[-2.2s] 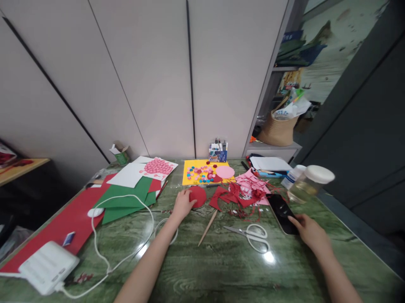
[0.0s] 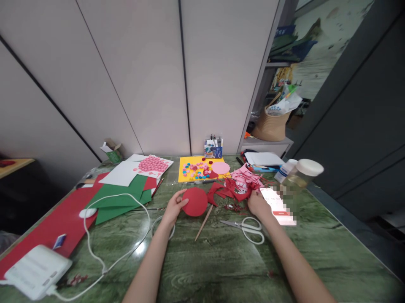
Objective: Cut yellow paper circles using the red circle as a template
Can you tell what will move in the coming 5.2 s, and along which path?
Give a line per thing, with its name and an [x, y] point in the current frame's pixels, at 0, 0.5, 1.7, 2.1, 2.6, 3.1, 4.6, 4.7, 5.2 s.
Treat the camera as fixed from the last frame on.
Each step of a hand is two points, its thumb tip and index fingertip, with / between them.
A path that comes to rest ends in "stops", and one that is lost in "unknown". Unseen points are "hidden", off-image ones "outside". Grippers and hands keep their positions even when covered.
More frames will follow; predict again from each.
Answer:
right hand: [248, 198]/[251, 194] [250, 194]/[251, 190] [298, 216]/[291, 211] [296, 217]/[289, 210] [294, 218]/[287, 209] [294, 217]/[287, 210] [292, 219]/[289, 209] [292, 219]/[288, 210] [294, 219]/[291, 210]

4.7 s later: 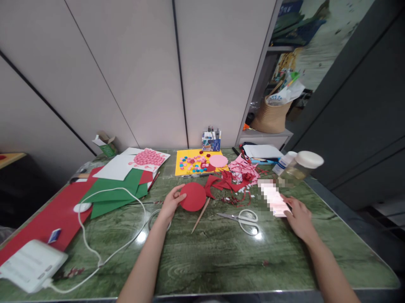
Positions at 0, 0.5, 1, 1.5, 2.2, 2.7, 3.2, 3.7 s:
red paper circle: [193, 196] [193, 196] [193, 196] [193, 197] [200, 196] [209, 203] [212, 198] [211, 199]
white-handled scissors: [241, 220] [241, 220] [241, 220] [242, 220] [226, 211] [231, 202] [235, 200] [232, 204]
left hand: [187, 194]/[185, 185] [187, 194]/[185, 185] [187, 194]/[185, 185] [187, 194]/[185, 185] [192, 194]/[190, 184] [201, 200]/[199, 187] [208, 206]/[207, 197] [208, 203]/[204, 193]
right hand: [288, 211]/[284, 202] [290, 210]/[288, 202] [268, 215]/[267, 212] [251, 223]/[251, 221] [223, 214]/[222, 214] [219, 206]/[220, 203] [222, 204]/[223, 200] [218, 209]/[219, 199]

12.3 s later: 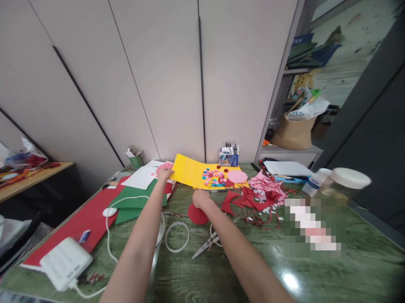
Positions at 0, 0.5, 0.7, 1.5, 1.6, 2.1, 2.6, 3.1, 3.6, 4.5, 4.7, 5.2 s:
plain yellow paper sheet: hidden [152, 138] [208, 147] [243, 166] [245, 159] [229, 166] [235, 170] [255, 188] [262, 196] [247, 221] [247, 223] [245, 226]

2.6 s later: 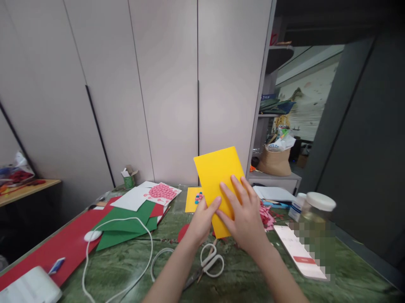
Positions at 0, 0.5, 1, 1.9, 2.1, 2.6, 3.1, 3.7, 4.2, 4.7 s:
plain yellow paper sheet: [221, 185] [237, 201] [244, 208] [232, 231] [232, 232] [230, 235] [231, 239] stops
left hand: [220, 198]/[221, 186] [225, 206]/[229, 198] [231, 213]/[236, 204] [221, 202]/[224, 197] [222, 202]/[223, 195] [220, 203]/[219, 197] stops
right hand: [222, 206]/[221, 184] [247, 193]/[265, 172] [252, 193]/[257, 181] [250, 192]/[248, 192] [249, 192]/[249, 193] [255, 191]/[250, 190] [257, 191]/[255, 194] [258, 190]/[258, 193] [260, 190]/[259, 192] [263, 190]/[265, 195]

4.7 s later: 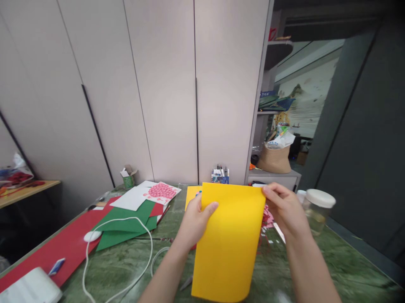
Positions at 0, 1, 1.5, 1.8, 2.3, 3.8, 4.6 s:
plain yellow paper sheet: [228, 240] [230, 241] [225, 236] [226, 238] [224, 237] [219, 226] [220, 227]
left hand: [219, 203]/[218, 196] [218, 201]/[220, 195] [213, 196]/[216, 192] [213, 197]/[216, 192] [213, 197]/[215, 192] [204, 192]/[206, 189] [202, 191]/[204, 188]
right hand: [262, 188]/[264, 194] [258, 188]/[259, 193] [250, 190]/[249, 192] [249, 189]/[250, 194] [248, 191]/[247, 193] [241, 193]/[238, 196] [239, 194]/[239, 197]

